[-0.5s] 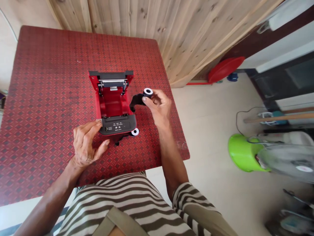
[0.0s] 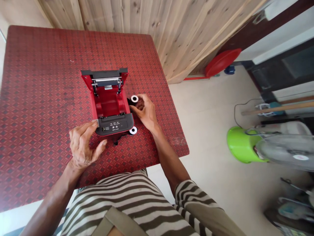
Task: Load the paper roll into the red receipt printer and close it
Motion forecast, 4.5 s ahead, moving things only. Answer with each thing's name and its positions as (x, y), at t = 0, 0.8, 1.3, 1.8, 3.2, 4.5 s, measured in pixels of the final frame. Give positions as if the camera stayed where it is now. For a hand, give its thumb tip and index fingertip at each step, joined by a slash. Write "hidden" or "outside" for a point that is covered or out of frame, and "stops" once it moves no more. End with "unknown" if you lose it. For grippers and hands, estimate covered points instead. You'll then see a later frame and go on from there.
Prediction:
black paper roll with white ends: (132, 130) (125, 114) (109, 107) (106, 109) hidden hidden
black hinged lid of the red receipt printer: (105, 77) (105, 77) (105, 77) (105, 77) (110, 100) (105, 78)
left hand: (106, 140)/(97, 126) (106, 140)/(97, 125) (106, 140)/(97, 125) (104, 140)/(96, 125) (121, 142)/(116, 110) (104, 142)/(98, 124)
right hand: (129, 106)/(134, 99) (128, 122)/(122, 115) (112, 101)/(110, 108) (117, 113)/(102, 116) (126, 124)/(119, 122) (133, 122)/(132, 128)

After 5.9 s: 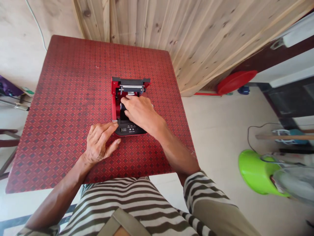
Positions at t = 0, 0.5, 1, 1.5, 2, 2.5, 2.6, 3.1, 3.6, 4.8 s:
black paper roll with white ends: (149, 107) (149, 107) (149, 107) (149, 107) (149, 107) (149, 107) (149, 107) (149, 107) (149, 107) (127, 108)
black paper roll with white ends: (124, 107) (162, 124) (149, 126) stops
left hand: (119, 139)/(119, 125) (118, 137)/(118, 124) (118, 137)/(117, 124) (119, 137)/(118, 124) (118, 136)/(118, 124) (119, 138)/(118, 126) (118, 138)/(118, 126) (126, 135)/(126, 118) (123, 136)/(126, 123) (122, 136)/(122, 122)
right hand: (128, 108)/(122, 107) (156, 129)/(159, 122) (146, 130)/(145, 125) (144, 131)/(145, 123) (149, 134)/(145, 122) (151, 133)/(147, 123) (151, 133)/(146, 123) (151, 131)/(146, 122) (145, 113)/(148, 104) (128, 107)/(125, 112)

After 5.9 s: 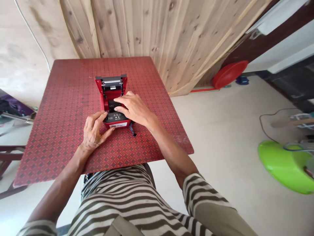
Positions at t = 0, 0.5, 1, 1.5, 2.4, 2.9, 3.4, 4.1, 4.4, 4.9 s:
black paper roll with white ends: (113, 105) (113, 105) (115, 102) (116, 96) (116, 104) (116, 106) (116, 107) hidden hidden hidden
black hinged lid of the red receipt printer: (111, 82) (111, 82) (111, 82) (111, 82) (111, 82) (111, 82) (113, 89) (116, 100) (116, 102) (114, 89)
left hand: (114, 127)/(107, 112) (113, 128)/(108, 114) (114, 129)/(108, 114) (115, 129)/(108, 111) (110, 140)/(103, 119) unknown
right hand: (115, 108)/(114, 104) (115, 106)/(114, 107) (117, 107)/(116, 108) (122, 104)/(120, 103) (121, 116)/(118, 113) (120, 119)/(114, 115) (122, 116)/(118, 120) (127, 122)/(124, 117) (133, 118)/(130, 115) (144, 119)/(141, 117)

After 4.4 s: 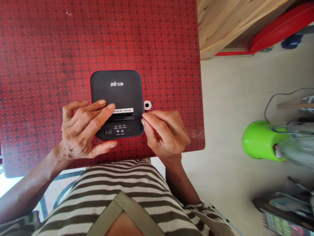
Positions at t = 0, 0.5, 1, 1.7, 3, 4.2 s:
black paper roll with white ends: hidden hidden hidden (115, 100) (173, 67) (149, 83)
black paper roll with white ends: (147, 106) (147, 106) (147, 106) (147, 106) (147, 106) (161, 109)
black hinged lid of the red receipt printer: (117, 92) (112, 61) stops
left hand: (117, 143)/(115, 109) (105, 151)/(91, 130) (111, 144)/(101, 132) (112, 145)/(96, 130) (86, 119)/(91, 91) (85, 124)/(89, 93)
right hand: (144, 120)/(140, 118) (158, 116)/(154, 112) (157, 108)/(153, 107) (156, 108)/(154, 104) (157, 80)/(166, 67) (153, 115)/(155, 105)

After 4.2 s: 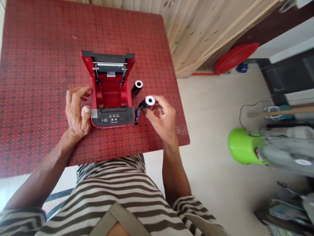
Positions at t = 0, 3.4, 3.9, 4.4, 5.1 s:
black paper roll with white ends: (148, 102) (113, 99) stops
right hand: (142, 108)/(143, 100) (178, 99)/(175, 110) (181, 100)/(184, 100) (144, 95)/(141, 94) (115, 95)/(115, 101)

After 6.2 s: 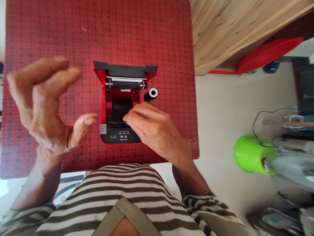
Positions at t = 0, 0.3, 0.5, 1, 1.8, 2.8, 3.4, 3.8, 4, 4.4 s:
black paper roll with white ends: (122, 107) (123, 109) (124, 107) hidden hidden hidden (119, 109) (119, 104) (125, 114) (153, 126)
black hinged lid of the red receipt printer: (126, 75) (126, 75) (130, 83) (126, 99) (126, 101) (125, 99) (125, 73) stops
right hand: (128, 119)/(123, 124) (135, 124)/(125, 127) (137, 127)/(126, 126) (136, 130)/(129, 128) (159, 127)/(155, 126) (154, 125)/(152, 124) (127, 105)/(122, 109) (120, 107)/(116, 107) (127, 114)/(121, 110) (153, 130)/(153, 123)

